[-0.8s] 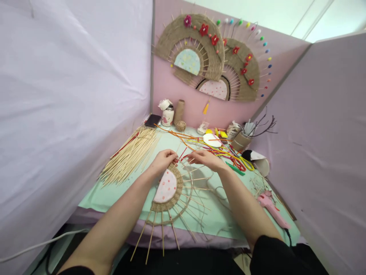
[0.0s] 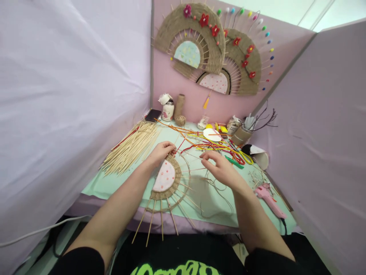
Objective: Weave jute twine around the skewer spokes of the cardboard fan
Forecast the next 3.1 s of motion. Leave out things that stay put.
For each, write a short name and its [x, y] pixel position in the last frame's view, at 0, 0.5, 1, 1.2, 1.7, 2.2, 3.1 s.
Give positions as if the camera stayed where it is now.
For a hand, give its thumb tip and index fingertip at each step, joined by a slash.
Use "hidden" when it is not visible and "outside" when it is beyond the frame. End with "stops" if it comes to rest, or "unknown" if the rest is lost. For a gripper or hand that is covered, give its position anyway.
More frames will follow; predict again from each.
loose strand of jute twine: [210, 182] [211, 174] [205, 172] [215, 168] [204, 160] [206, 155] [199, 161]
left hand: [176, 147]/[176, 149] [174, 146]/[173, 146] [171, 143]/[170, 143] [170, 143]/[169, 143] [172, 144]/[172, 145] [174, 142]/[175, 147] [176, 157]/[183, 147]
right hand: [202, 160]/[204, 165] [261, 154]/[264, 161] [208, 174]/[202, 163] [227, 154]/[223, 157] [202, 145]/[196, 143] [209, 146]/[207, 151] [211, 147]/[199, 162]

